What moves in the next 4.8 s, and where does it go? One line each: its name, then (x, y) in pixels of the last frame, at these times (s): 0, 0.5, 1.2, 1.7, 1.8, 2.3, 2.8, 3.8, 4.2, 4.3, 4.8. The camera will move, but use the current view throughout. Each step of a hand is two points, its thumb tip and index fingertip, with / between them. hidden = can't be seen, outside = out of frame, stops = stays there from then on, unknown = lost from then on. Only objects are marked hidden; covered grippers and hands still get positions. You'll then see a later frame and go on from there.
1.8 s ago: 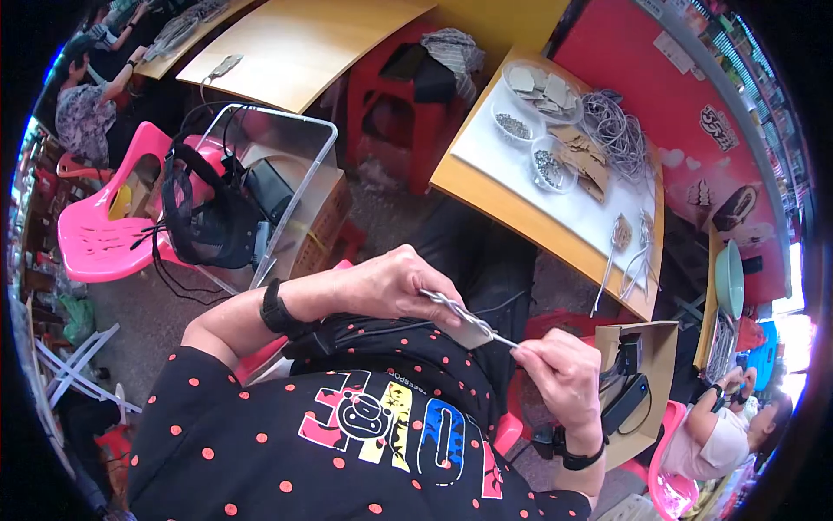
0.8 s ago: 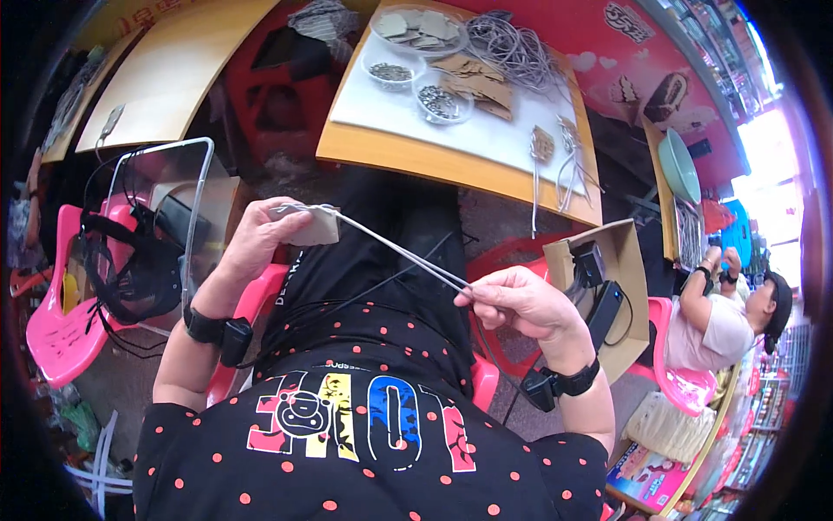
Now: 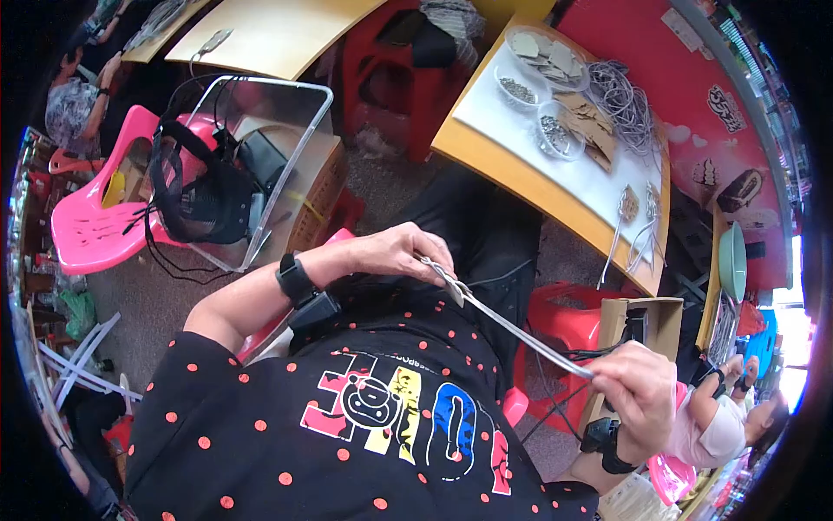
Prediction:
cardboard tag laced with gray cord: (449, 284) (457, 346) (472, 335) (468, 326) (465, 318) (459, 275) (445, 272) (483, 252) (469, 244) (481, 234) (478, 237)
left hand: (436, 284)/(449, 279) (448, 355)/(480, 349) (465, 343)/(490, 328) (471, 338)/(489, 330) (475, 336)/(487, 326) (469, 290)/(476, 278) (459, 288)/(460, 278) (495, 255)/(496, 247) (490, 197)/(492, 212) (493, 188)/(500, 201) (487, 253)/(487, 249)
right hand: (590, 377)/(592, 364) (552, 471)/(555, 453) (630, 435)/(640, 425) (620, 431)/(633, 416) (609, 434)/(624, 419) (619, 374)/(625, 365) (601, 325)/(604, 319) (510, 260)/(511, 257) (537, 241)/(539, 232) (520, 250)/(522, 235) (510, 237)/(510, 226)

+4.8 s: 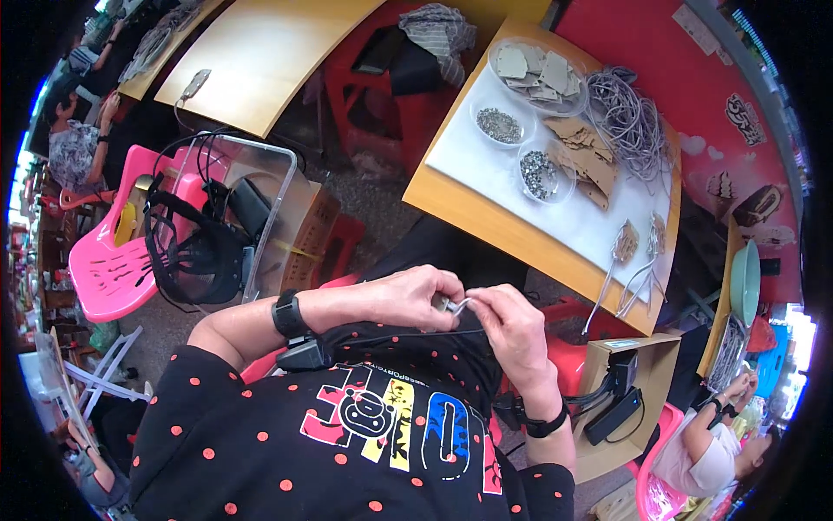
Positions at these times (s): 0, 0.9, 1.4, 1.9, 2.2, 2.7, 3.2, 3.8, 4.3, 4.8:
cardboard tag laced with gray cord: (442, 303) (456, 296) (451, 280) (456, 283) (454, 281) (462, 279) (475, 281) (474, 304) (472, 299) (469, 285)
left hand: (451, 318)/(455, 310) (481, 284)/(477, 290) (468, 265)/(473, 268) (474, 268)/(478, 258) (470, 259)/(474, 258) (470, 256)/(472, 256) (476, 255)/(478, 251) (478, 265)/(483, 263) (479, 255)/(487, 257) (491, 258)/(494, 260)
right hand: (473, 307)/(472, 297) (490, 273)/(491, 264) (486, 269)/(486, 261) (485, 269)/(485, 260) (482, 270)/(481, 260) (477, 269)/(486, 261) (488, 262)/(493, 258) (492, 266)/(495, 262) (491, 273)/(497, 257) (498, 267)/(503, 265)

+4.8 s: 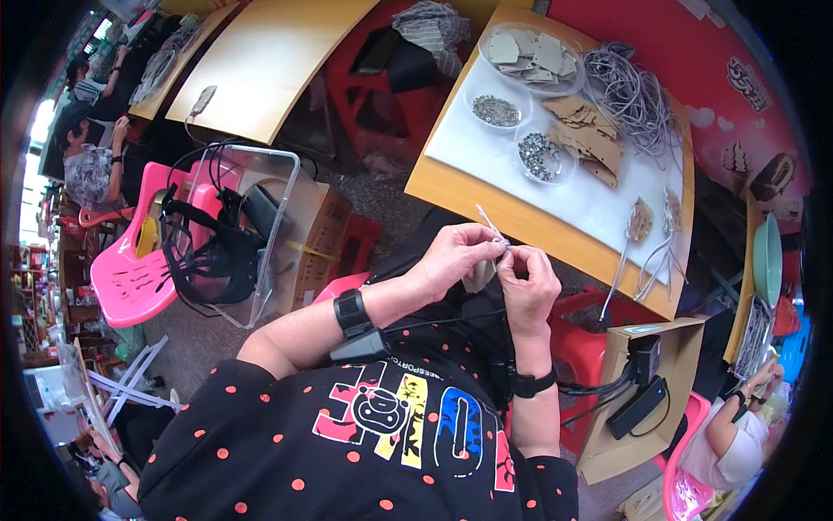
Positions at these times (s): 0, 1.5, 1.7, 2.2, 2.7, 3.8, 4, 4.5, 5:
cardboard tag laced with gray cord: (479, 274) (462, 302) (459, 312) (442, 338) (414, 389) (471, 279) (509, 250) (481, 248) (507, 242)
left hand: (500, 244)/(503, 247) (497, 285)/(500, 302) (498, 291)/(499, 312) (511, 335)/(486, 346) (473, 394)/(467, 387) (470, 268)/(477, 263) (464, 235)/(469, 208) (465, 247)/(476, 228) (482, 261)/(491, 242)
right hand: (507, 254)/(512, 252) (596, 290)/(586, 307) (592, 301)/(581, 315) (511, 344)/(518, 330) (515, 403)/(519, 389) (510, 296)/(493, 319) (512, 287)/(514, 285) (510, 281)/(496, 290) (507, 267)/(508, 254)

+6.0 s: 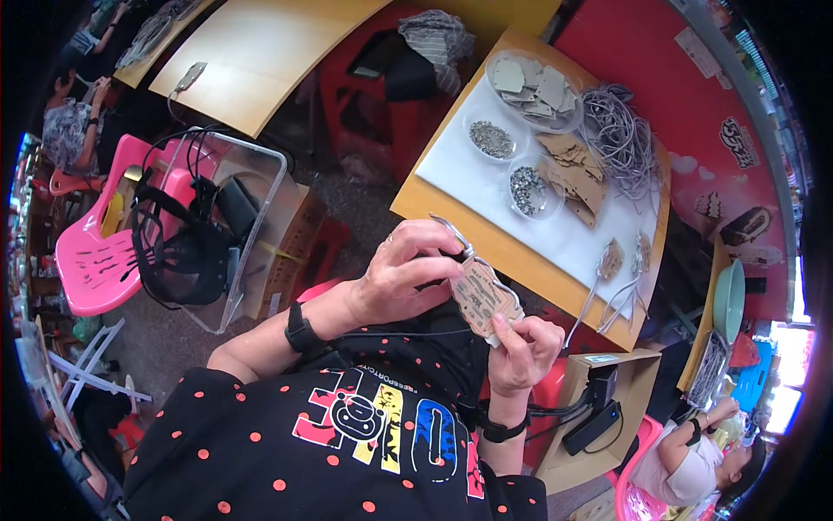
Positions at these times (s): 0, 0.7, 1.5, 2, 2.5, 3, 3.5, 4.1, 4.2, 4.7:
cardboard tag laced with gray cord: (484, 300) (478, 290) (469, 302) (447, 305) (439, 295) (445, 276) (446, 273) (441, 224) (440, 222) (433, 235)
small metal eyelet: hidden hidden hidden hidden hidden hidden hidden (494, 156) (490, 168) (469, 254)
left hand: (453, 281)/(463, 273) (465, 288)/(475, 287) (456, 309)/(470, 296) (449, 292)/(456, 293) (445, 276)/(448, 282) (444, 264)/(450, 271) (442, 260)/(448, 268) (433, 219)/(440, 219) (435, 224)/(438, 219) (434, 269)/(443, 255)
right hand: (494, 321)/(497, 322) (475, 319)/(476, 309) (472, 314)/(483, 311) (472, 296)/(467, 295) (457, 294)/(450, 293) (523, 160)/(524, 153) (495, 159)/(492, 153) (498, 154)/(495, 150) (496, 165)/(492, 160) (470, 267)/(474, 253)

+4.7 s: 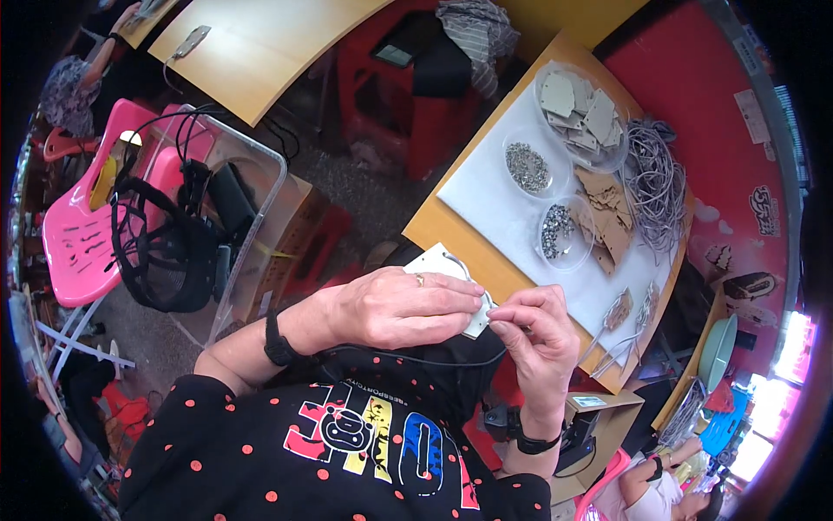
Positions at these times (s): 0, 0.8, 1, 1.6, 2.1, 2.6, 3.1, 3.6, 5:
cardboard tag laced with gray cord: (452, 287) (448, 297) (452, 304) (456, 307) (461, 299) (467, 304) (450, 293) (457, 306) (457, 303)
left hand: (448, 326)/(460, 316) (458, 329)/(463, 317) (459, 329)/(464, 319) (460, 333)/(467, 321) (467, 311)/(475, 297) (468, 311)/(470, 301) (459, 322)/(464, 319) (465, 318)/(474, 307) (470, 303)/(472, 304)
right hand: (486, 327)/(493, 314) (481, 334)/(484, 320) (473, 341)/(481, 321) (475, 337)/(483, 328) (482, 316)/(489, 305) (477, 313)/(484, 306) (482, 332)/(484, 320) (474, 327)/(479, 312) (477, 309)/(477, 307)

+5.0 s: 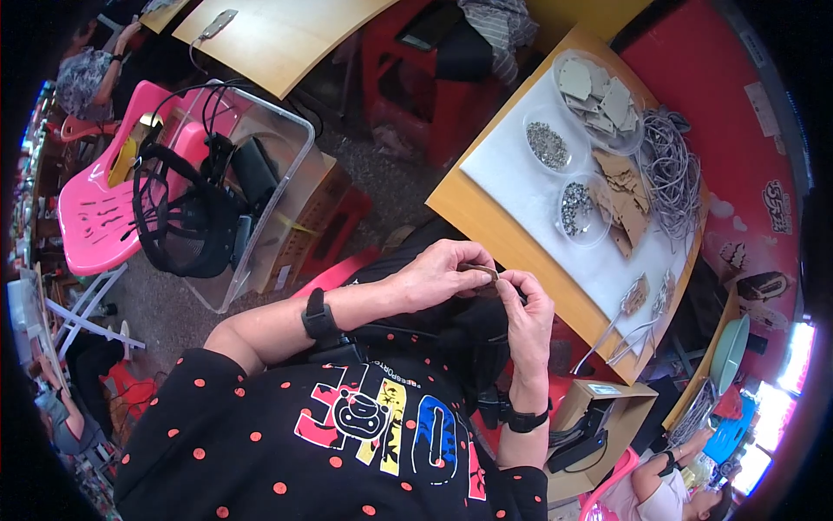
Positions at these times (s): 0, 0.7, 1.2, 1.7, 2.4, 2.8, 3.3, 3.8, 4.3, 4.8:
cardboard tag laced with gray cord: (478, 276) (478, 287) (478, 282) (488, 261) (488, 250) (505, 245) (522, 254) stops
small metal rivet cap: hidden hidden hidden hidden hidden (589, 246) (544, 256) (540, 257) stops
left hand: (491, 275)/(492, 278) (484, 274)/(485, 277) (484, 272)/(487, 276) (492, 251)/(494, 255) (488, 238)/(491, 243) (506, 233)/(510, 239) (525, 239)/(529, 243) (531, 249)/(537, 248) (527, 259)/(534, 250) (525, 264)/(532, 250)
right hand: (498, 282)/(498, 282) (495, 281)/(499, 280) (496, 282)/(501, 282) (601, 233)/(607, 227) (592, 232)/(593, 230) (589, 250)/(591, 253) (545, 266)/(555, 261) (542, 266)/(551, 262) (542, 270)/(552, 258) (533, 269)/(542, 258)

